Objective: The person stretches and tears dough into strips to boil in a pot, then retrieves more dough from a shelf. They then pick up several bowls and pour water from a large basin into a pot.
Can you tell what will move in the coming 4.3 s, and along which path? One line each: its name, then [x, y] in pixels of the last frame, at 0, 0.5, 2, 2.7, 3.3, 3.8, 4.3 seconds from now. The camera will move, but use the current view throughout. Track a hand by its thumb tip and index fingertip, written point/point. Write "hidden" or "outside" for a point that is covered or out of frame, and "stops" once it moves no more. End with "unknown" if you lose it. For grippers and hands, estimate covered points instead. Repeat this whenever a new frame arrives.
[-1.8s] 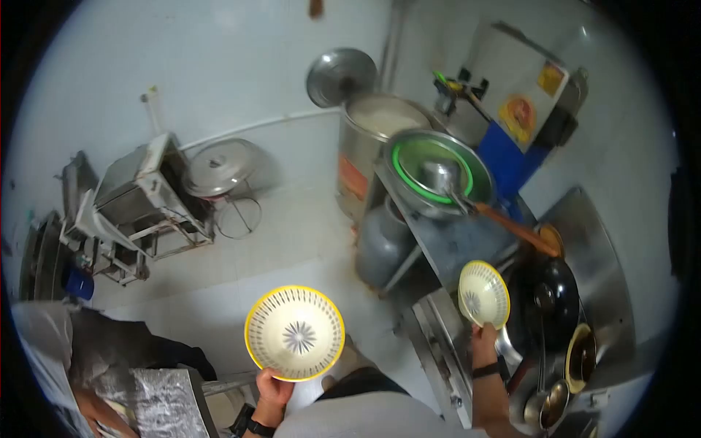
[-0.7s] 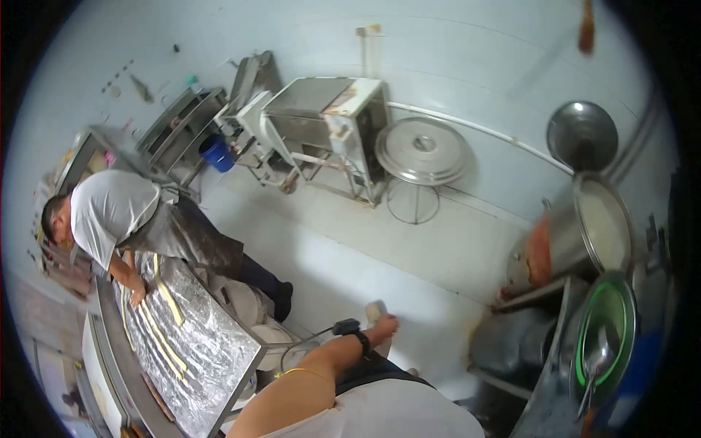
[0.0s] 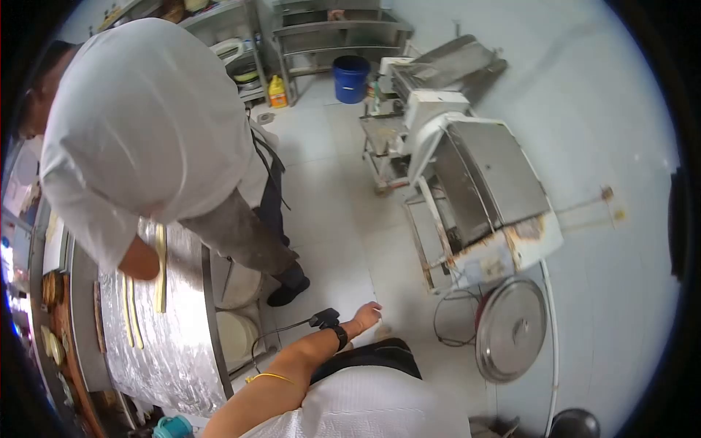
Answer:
large stainless steel basin: hidden hidden [304, 25] [305, 38] [307, 17] outside outside
left hand: [378, 314]/[380, 311] [384, 178]/[384, 176] [294, 27]/[291, 31] [292, 46]/[291, 51] [293, 20]/[294, 23] outside/[303, 0] outside
right hand: [458, 405]/[459, 402] [462, 183]/[461, 181] [324, 21]/[325, 23] [318, 30]/[320, 34] [324, 15]/[325, 18] outside/[343, 2] [367, 2]/[363, 8]

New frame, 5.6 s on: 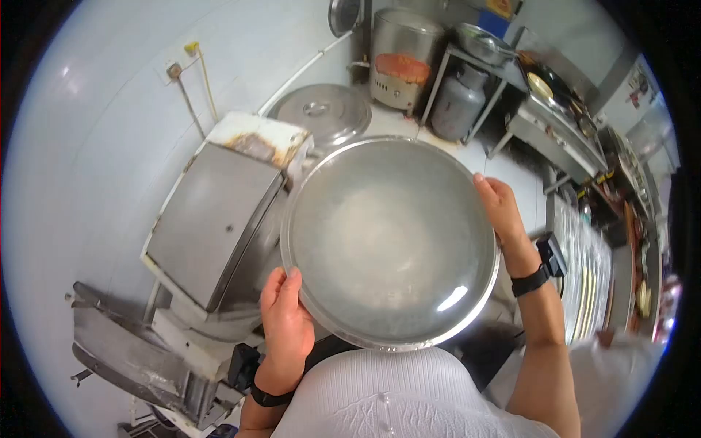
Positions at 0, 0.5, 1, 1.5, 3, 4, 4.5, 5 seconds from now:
large stainless steel basin: [390, 243] [476, 75] [495, 40] [496, 34] [497, 33] [503, 35] [492, 29] [452, 4]
left hand: [296, 271]/[303, 270] [433, 68]/[435, 72] [469, 28]/[470, 29] [475, 22]/[476, 24] [473, 26]/[477, 27] [479, 32]/[482, 33] [469, 24]/[471, 25] [434, 16]/[437, 15]
right hand: [478, 173]/[474, 193] [511, 75]/[508, 87] [523, 47]/[522, 55] [521, 42]/[521, 48] [519, 35]/[517, 38] [521, 29]/[519, 30] [514, 27]/[513, 29] outside

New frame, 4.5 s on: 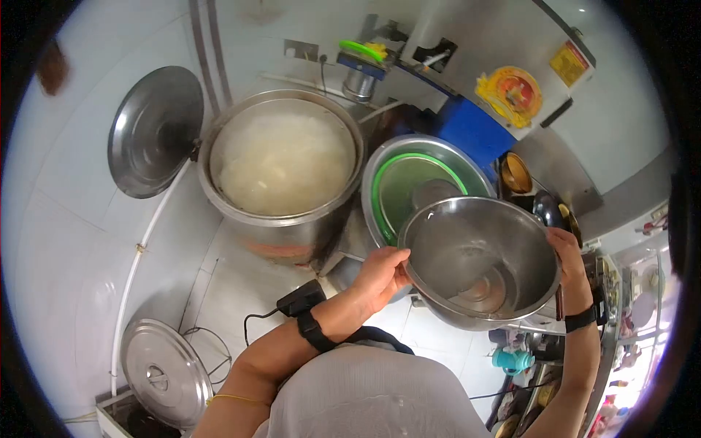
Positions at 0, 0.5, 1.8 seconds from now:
large stainless steel basin: [480, 261] [367, 154] outside
left hand: [405, 251]/[413, 257] [294, 200]/[306, 198] outside
right hand: [549, 233]/[541, 230] [424, 77]/[421, 83] [167, 428]/[154, 412]

